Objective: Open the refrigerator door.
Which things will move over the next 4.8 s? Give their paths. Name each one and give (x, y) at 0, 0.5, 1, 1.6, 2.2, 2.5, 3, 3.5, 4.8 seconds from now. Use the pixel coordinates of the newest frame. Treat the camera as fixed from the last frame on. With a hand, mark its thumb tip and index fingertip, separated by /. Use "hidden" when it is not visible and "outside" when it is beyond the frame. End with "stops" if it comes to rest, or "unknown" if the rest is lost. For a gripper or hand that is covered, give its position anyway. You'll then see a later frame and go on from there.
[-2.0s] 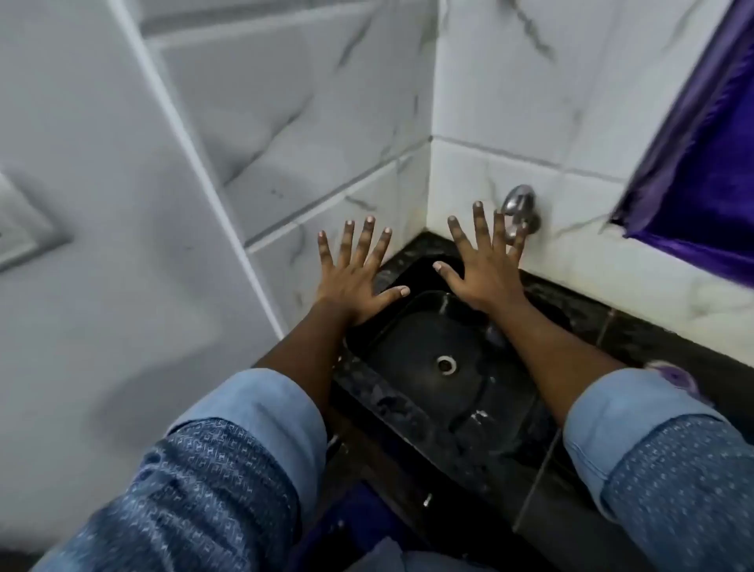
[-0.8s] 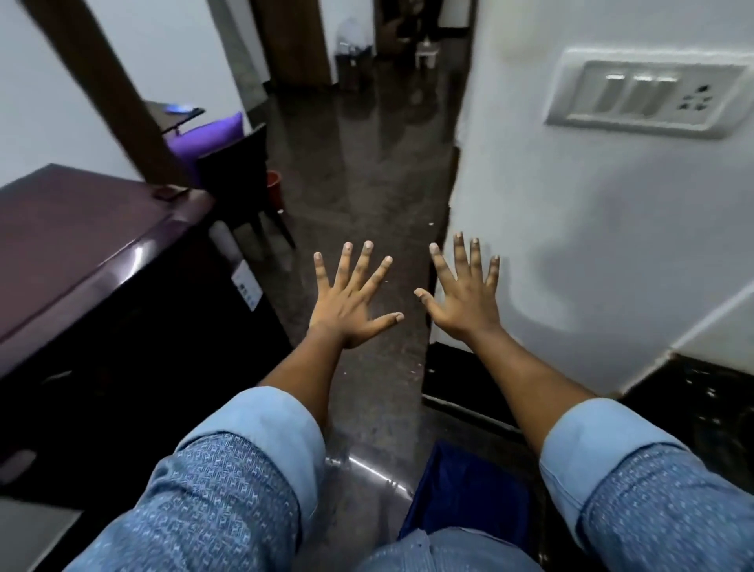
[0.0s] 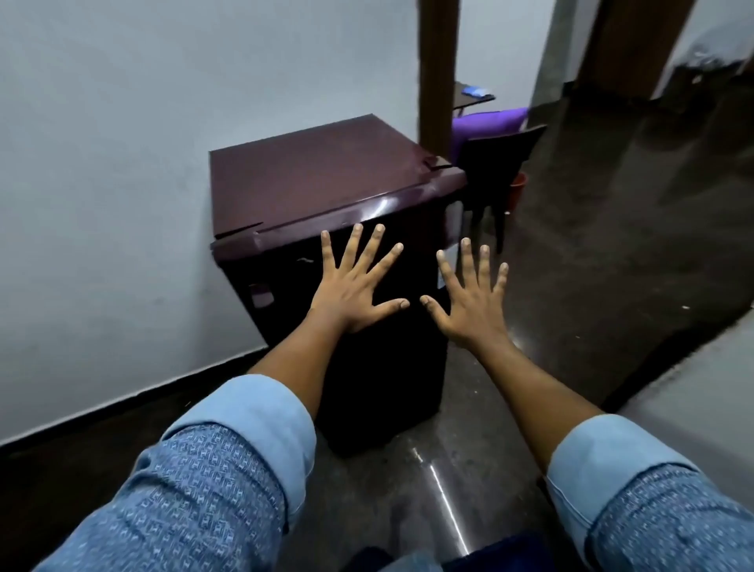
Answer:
maroon refrigerator door: (371, 330) (371, 330) (301, 279) (297, 268) (290, 268) (298, 275) (301, 293) (316, 317) (378, 347)
left hand: (406, 299)/(395, 242) (287, 275)/(300, 218) (223, 206)/(257, 178) (252, 220)/(281, 203) (252, 215)/(282, 201) (251, 215)/(282, 201) (268, 209)/(291, 198) (306, 219)/(320, 201) (467, 301)/(512, 261)
right hand: (425, 299)/(444, 253) (291, 280)/(315, 247) (275, 266)/(276, 305) (273, 285)/(262, 321) (270, 285)/(264, 321) (292, 303)/(266, 328) (298, 317)/(297, 352) (338, 350)/(341, 370) (460, 332)/(532, 310)

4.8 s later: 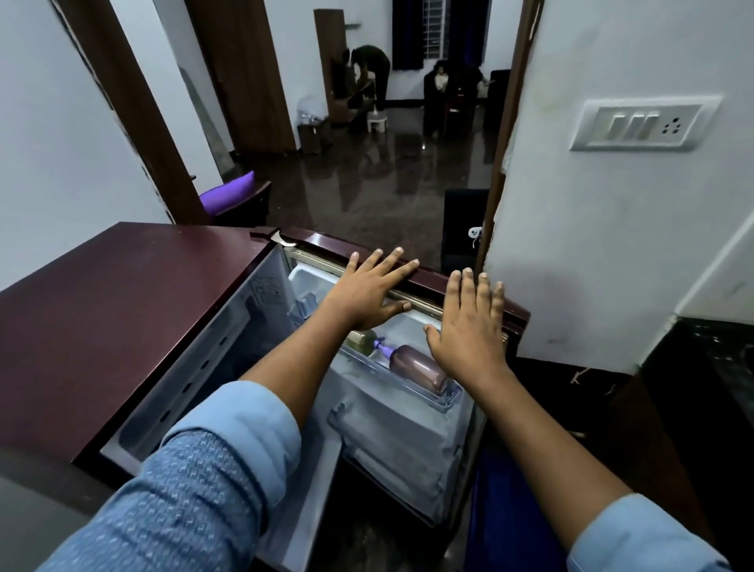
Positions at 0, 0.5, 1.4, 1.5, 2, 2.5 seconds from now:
maroon refrigerator door: (395, 383) (413, 345) (423, 320) (424, 321) (440, 322) (440, 322)
left hand: (412, 302)/(414, 257) (437, 271)/(430, 235) (445, 251)/(432, 219) (447, 253)/(433, 218) (413, 330)/(398, 289) (328, 394)/(292, 356)
right hand: (428, 324)/(461, 273) (459, 288)/(475, 247) (466, 264)/(474, 225) (466, 264)/(474, 225) (449, 255)/(459, 215) (347, 320)/(334, 303)

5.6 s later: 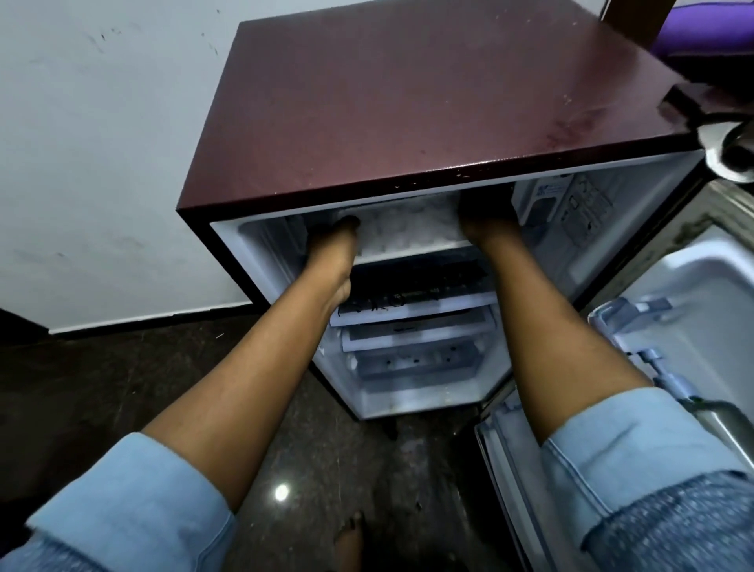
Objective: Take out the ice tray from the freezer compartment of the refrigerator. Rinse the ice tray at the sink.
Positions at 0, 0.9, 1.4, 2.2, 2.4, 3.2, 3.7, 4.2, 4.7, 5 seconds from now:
white ice tray: hidden (410, 323) (429, 379) outside outside hidden hidden hidden hidden hidden

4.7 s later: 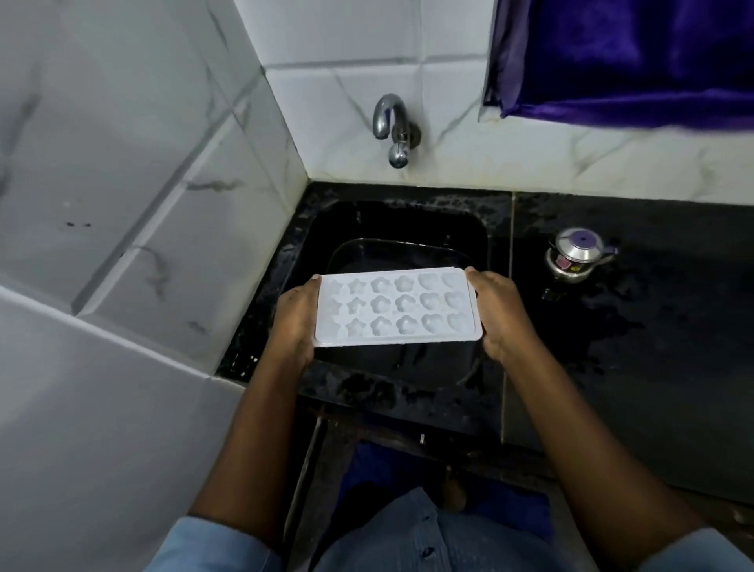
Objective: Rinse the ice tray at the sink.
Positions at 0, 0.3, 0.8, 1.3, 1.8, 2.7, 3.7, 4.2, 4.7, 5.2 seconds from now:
white ice tray: (396, 307) (404, 277) (404, 232) (400, 218) (397, 211) (392, 206) (392, 204) (392, 211) (389, 214) (384, 217)
left hand: (325, 276)/(339, 291) (336, 252)/(344, 266) (342, 209)/(351, 222) (339, 220)/(350, 207) (337, 219)/(335, 196) (319, 227)/(322, 212) (320, 219)/(318, 210) (324, 223)/(319, 219) (328, 220)/(324, 202) (328, 195)/(331, 199)
right hand: (463, 268)/(455, 286) (473, 247)/(466, 261) (469, 217)/(463, 233) (465, 224)/(460, 209) (460, 220)/(462, 202) (465, 215)/(463, 209) (473, 224)/(467, 209) (473, 235)/(466, 218) (454, 217)/(457, 203) (446, 214)/(442, 212)

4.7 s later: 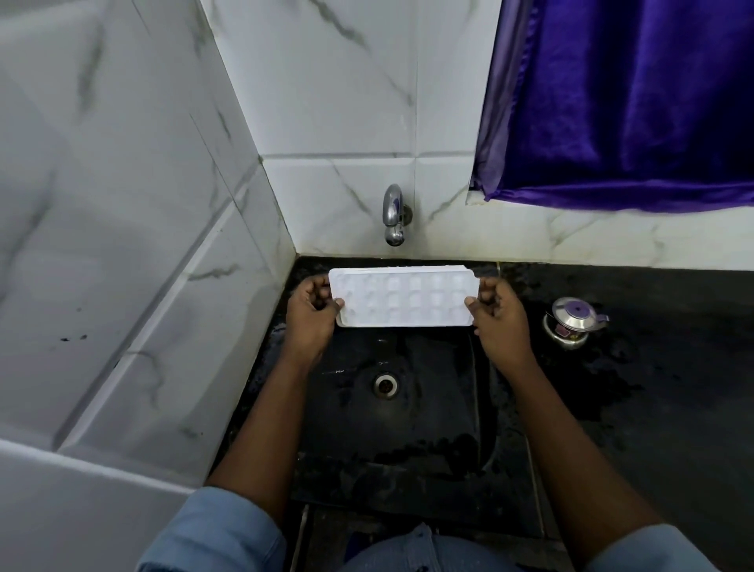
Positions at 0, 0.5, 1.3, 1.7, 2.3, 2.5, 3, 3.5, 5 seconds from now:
white ice tray: (404, 296) (395, 298) (377, 301) (376, 293) (364, 285) (364, 286) (371, 287) (391, 286) (419, 259)
left hand: (339, 303)/(334, 285) (337, 278)/(339, 281) (319, 283)/(339, 284) (312, 282)/(336, 285) (303, 281)/(332, 276) (302, 280)/(329, 279) (309, 280)/(336, 277) (332, 274)/(355, 278) (362, 246)/(386, 252)
right hand: (468, 297)/(472, 285) (457, 293)/(453, 291) (392, 231)/(394, 238) (391, 231)/(395, 237) (395, 229)/(397, 236) (395, 231)/(396, 239) (396, 229)/(399, 237) (434, 235)/(439, 250) (477, 239)/(469, 247)

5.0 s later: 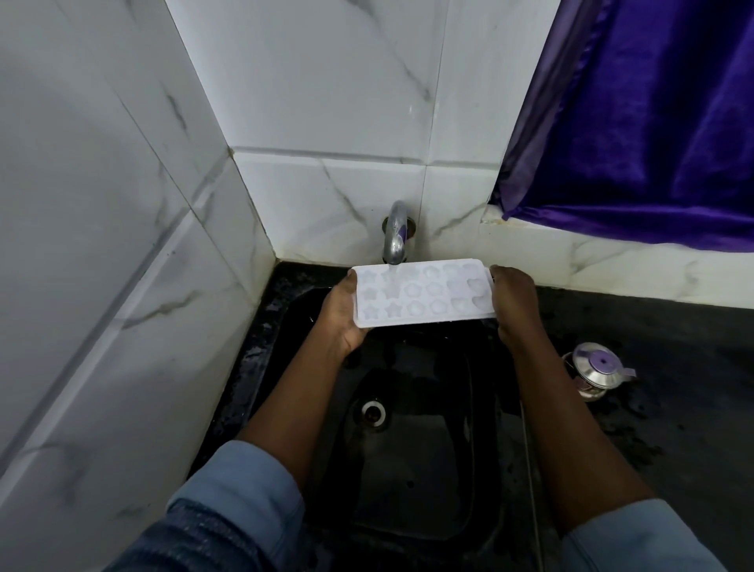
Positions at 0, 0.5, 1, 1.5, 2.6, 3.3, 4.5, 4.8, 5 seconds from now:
white ice tray: (423, 292) (388, 285) (353, 296) (344, 321) (433, 308) (370, 311) (387, 374) (386, 411) (383, 418)
left hand: (355, 272)/(383, 279) (318, 268)/(348, 274) (281, 284)/(310, 287) (272, 312)/(302, 313) (359, 282)/(393, 293) (300, 296)/(330, 302) (307, 343)/(341, 347) (300, 379)/(339, 385) (295, 388)/(336, 393)
right hand: (495, 275)/(484, 282) (459, 258)/(448, 266) (429, 271)/(411, 279) (421, 287)/(405, 301) (504, 299)/(496, 303) (393, 247)/(403, 258) (458, 342)/(445, 332) (477, 362)/(445, 375) (463, 370)/(435, 376)

